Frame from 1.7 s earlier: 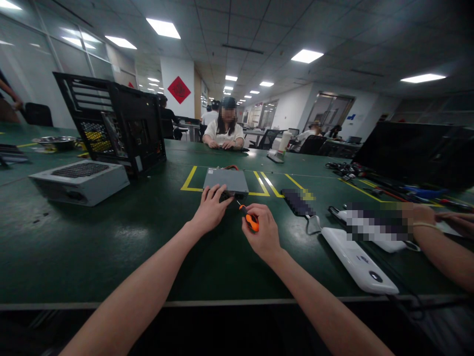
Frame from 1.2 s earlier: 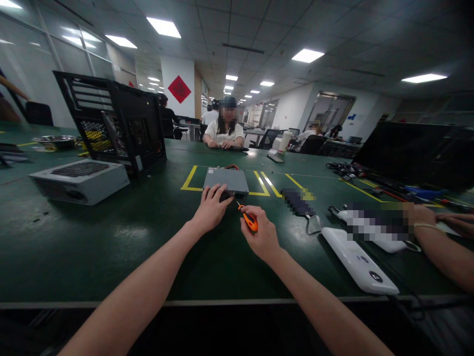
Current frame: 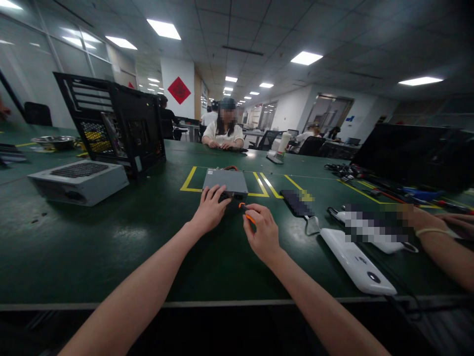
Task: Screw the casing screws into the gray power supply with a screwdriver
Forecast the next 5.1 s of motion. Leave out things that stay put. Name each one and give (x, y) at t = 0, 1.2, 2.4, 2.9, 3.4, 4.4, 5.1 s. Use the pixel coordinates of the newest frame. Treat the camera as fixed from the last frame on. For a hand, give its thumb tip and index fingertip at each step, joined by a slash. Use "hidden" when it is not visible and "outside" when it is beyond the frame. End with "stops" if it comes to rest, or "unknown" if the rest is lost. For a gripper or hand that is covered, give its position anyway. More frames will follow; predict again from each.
orange and black screwdriver: (247, 213) (245, 216) (246, 217) (246, 219) (264, 214) (263, 214) (250, 221)
left hand: (224, 207)/(231, 200) (224, 207)/(232, 199) (223, 207)/(232, 199) (223, 207)/(232, 199) (216, 196)/(223, 195) (223, 214)/(220, 214) (224, 204)/(223, 210)
right hand: (247, 219)/(243, 212) (243, 221)/(238, 214) (242, 221)/(241, 213) (243, 222)/(241, 218) (262, 213)/(263, 213) (264, 209)/(263, 207) (253, 222)/(250, 222)

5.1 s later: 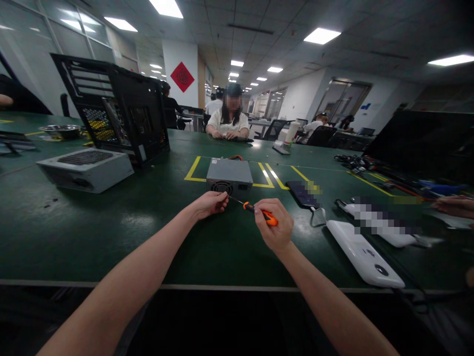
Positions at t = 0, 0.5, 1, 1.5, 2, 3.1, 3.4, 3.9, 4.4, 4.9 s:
orange and black screwdriver: (256, 211) (255, 211) (254, 211) (247, 214) (239, 215) (240, 215) (240, 216) (238, 219) (242, 218) (255, 214)
small casing screw: (227, 195) (227, 196) (227, 197) (224, 188) (228, 185) (222, 184) (222, 183) (224, 184) (226, 186) (226, 188)
left hand: (229, 194)/(228, 199) (230, 194)/(228, 200) (229, 196)/(228, 201) (225, 187)/(225, 192) (229, 181)/(228, 187) (222, 182)/(224, 184) (221, 181)/(223, 185) (224, 181)/(225, 186) (226, 185)/(229, 190) (235, 209)/(234, 209)
right hand: (258, 211)/(255, 211) (257, 212)/(255, 212) (255, 214)/(252, 213) (246, 218)/(242, 214) (238, 225)/(231, 211) (241, 223)/(234, 214) (240, 224)/(232, 215) (237, 228)/(230, 219) (241, 227)/(235, 220) (253, 217)/(247, 215)

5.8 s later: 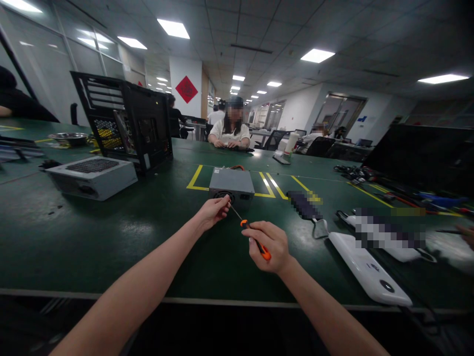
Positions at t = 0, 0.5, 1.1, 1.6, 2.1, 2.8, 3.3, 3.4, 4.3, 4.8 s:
orange and black screwdriver: (250, 232) (250, 232) (242, 234) (245, 231) (245, 234) (264, 228) (263, 229) (263, 228) (263, 224) (263, 223)
left hand: (232, 196)/(230, 204) (233, 197)/(231, 205) (231, 196)/(229, 203) (230, 193)/(235, 201) (232, 199)/(233, 204) (232, 200)/(239, 209) (232, 201)/(239, 209) (232, 201)/(239, 209) (232, 201)/(239, 209) (232, 201)/(236, 197)
right hand: (251, 240)/(243, 234) (251, 241)/(243, 234) (239, 244)/(236, 236) (243, 240)/(238, 232) (243, 242)/(238, 236) (263, 236)/(258, 229) (261, 233)/(257, 229) (261, 233)/(257, 228) (257, 228)/(259, 219) (258, 227)/(260, 222)

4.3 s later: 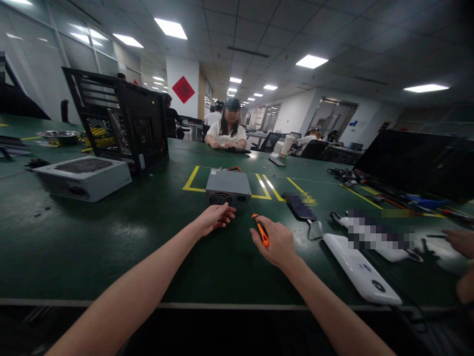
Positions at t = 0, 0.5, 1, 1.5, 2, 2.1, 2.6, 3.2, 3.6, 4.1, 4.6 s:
left hand: (229, 203)/(235, 211) (229, 203)/(233, 199) (225, 205)/(231, 191) (223, 206)/(230, 192) unknown
right hand: (253, 230)/(255, 221) (255, 229)/(257, 224) (256, 225)/(257, 221) (263, 226)/(260, 224) stops

